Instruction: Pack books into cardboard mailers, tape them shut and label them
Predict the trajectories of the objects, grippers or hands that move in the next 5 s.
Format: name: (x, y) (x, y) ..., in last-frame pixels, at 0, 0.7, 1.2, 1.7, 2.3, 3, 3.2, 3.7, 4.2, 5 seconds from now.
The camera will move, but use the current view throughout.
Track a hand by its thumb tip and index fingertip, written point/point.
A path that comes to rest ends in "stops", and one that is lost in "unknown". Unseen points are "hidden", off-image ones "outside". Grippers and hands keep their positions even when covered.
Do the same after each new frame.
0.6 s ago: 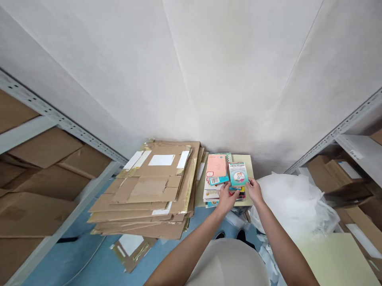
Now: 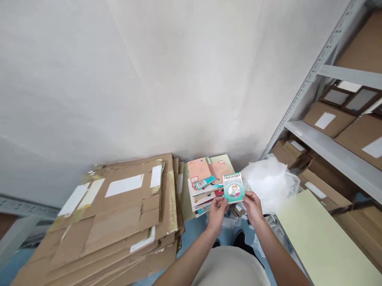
small teal and white book: (233, 188) (343, 236) outside outside outside outside outside outside outside outside
left hand: (228, 198)/(224, 199) (316, 230)/(310, 223) (364, 258)/(353, 252) (375, 254)/(363, 247) (370, 238)/(363, 243) (362, 224)/(354, 225) (363, 226)/(355, 226) (361, 227)/(356, 229) (370, 237)/(363, 240) outside/(381, 256)
right hand: (243, 196)/(244, 193) (353, 244)/(342, 235) outside outside outside outside outside outside outside outside

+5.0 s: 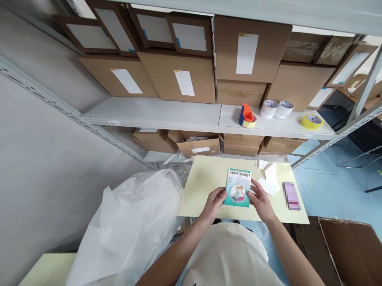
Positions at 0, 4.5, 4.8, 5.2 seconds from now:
small teal and white book: (238, 188) (202, 172) stops
orange and blue tape dispenser: (247, 116) (251, 186) stops
left hand: (228, 192)/(230, 192) (248, 183)/(246, 185) (251, 184)/(248, 185) (245, 193)/(238, 190)

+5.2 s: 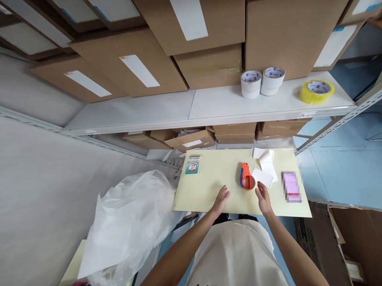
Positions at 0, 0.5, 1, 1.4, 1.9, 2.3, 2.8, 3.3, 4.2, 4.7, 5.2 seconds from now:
white foam wrapping sheet: hidden hidden (94, 221) (92, 223) (21, 248) outside outside (55, 247) (198, 205) (208, 193) (213, 193)
left hand: (231, 191)/(228, 185) (217, 201)/(216, 196) (150, 228)/(151, 219) (99, 230)/(86, 224) (17, 274)/(14, 251) outside (55, 270)/outside (17, 259)/(25, 240) (177, 200)/(178, 188) (194, 197)/(190, 186) (203, 205)/(201, 189)
right hand: (256, 188)/(256, 183) (243, 200)/(244, 194) (196, 221)/(199, 217) (143, 241)/(139, 239) (41, 255)/(32, 223) outside outside (81, 221)/(100, 221) (228, 205)/(230, 201) (229, 202)/(229, 192) (226, 203)/(227, 189)

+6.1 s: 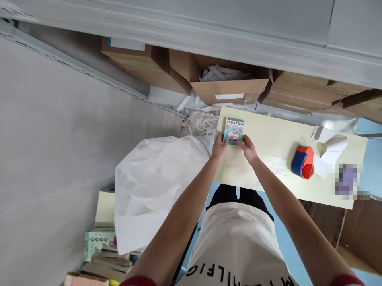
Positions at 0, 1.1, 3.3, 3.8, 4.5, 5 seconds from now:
small teal and white book: (233, 132) (268, 170) (261, 174) (262, 170) (276, 171) (268, 168)
white foam wrapping sheet: (254, 165) (254, 165) (260, 175) (261, 170) (276, 171) (269, 168)
left hand: (227, 137)/(223, 131) (261, 179)/(261, 171) (253, 169)/(254, 171) (258, 175)/(255, 171) (268, 172)/(266, 168) (262, 169)/(261, 165)
right hand: (237, 142)/(239, 135) (276, 180)/(277, 174) (259, 179)/(258, 173) (259, 182)/(260, 174) (280, 181)/(280, 173) (264, 176)/(271, 169)

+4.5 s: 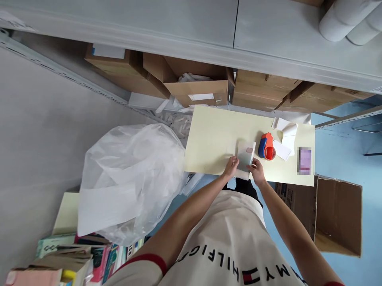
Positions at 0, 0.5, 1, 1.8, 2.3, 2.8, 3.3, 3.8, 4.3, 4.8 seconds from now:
small teal and white book: (245, 158) (238, 156) (230, 153) (214, 136) (202, 118) (201, 118) (202, 119) (202, 119) (202, 119) hidden
white foam wrapping sheet: (245, 158) (238, 156) (230, 153) (215, 136) (202, 118) (201, 119) (202, 119) (202, 119) (202, 119) hidden
right hand: (246, 164)/(248, 159) (232, 161)/(240, 156) (232, 165)/(235, 157) (216, 147)/(220, 139) (202, 128)/(207, 121) (202, 129)/(210, 122) (216, 158)/(218, 150) (213, 192)/(213, 183) (167, 270)/(171, 250) outside

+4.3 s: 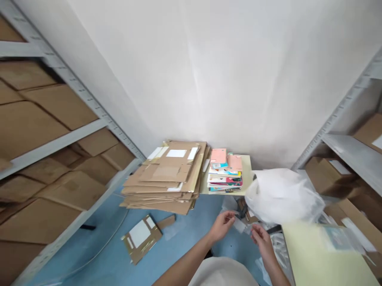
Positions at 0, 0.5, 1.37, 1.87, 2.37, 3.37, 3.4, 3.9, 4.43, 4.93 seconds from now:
flat cardboard mailer with two white labels: (171, 164) (171, 164) (170, 165) (170, 166) (168, 165) (163, 163) (162, 163) (163, 162) (152, 167) (149, 184)
flat cardboard mailer with yellowish tape: (158, 156) (158, 156) (158, 156) (158, 156) (158, 156) (150, 157) (149, 157) (145, 158) (140, 164) (154, 165)
left hand: (236, 218)/(235, 217) (175, 195)/(176, 195) (162, 182)/(163, 183) (150, 180)/(149, 184) unknown
right hand: (250, 229)/(250, 227) (186, 195)/(190, 193) (180, 174)/(184, 174) (177, 179)/(182, 178) (164, 198)/(163, 193) (171, 181)/(171, 183) (171, 180)/(171, 183) (171, 175)/(172, 177) (156, 190)/(153, 191) (176, 159)/(189, 148)

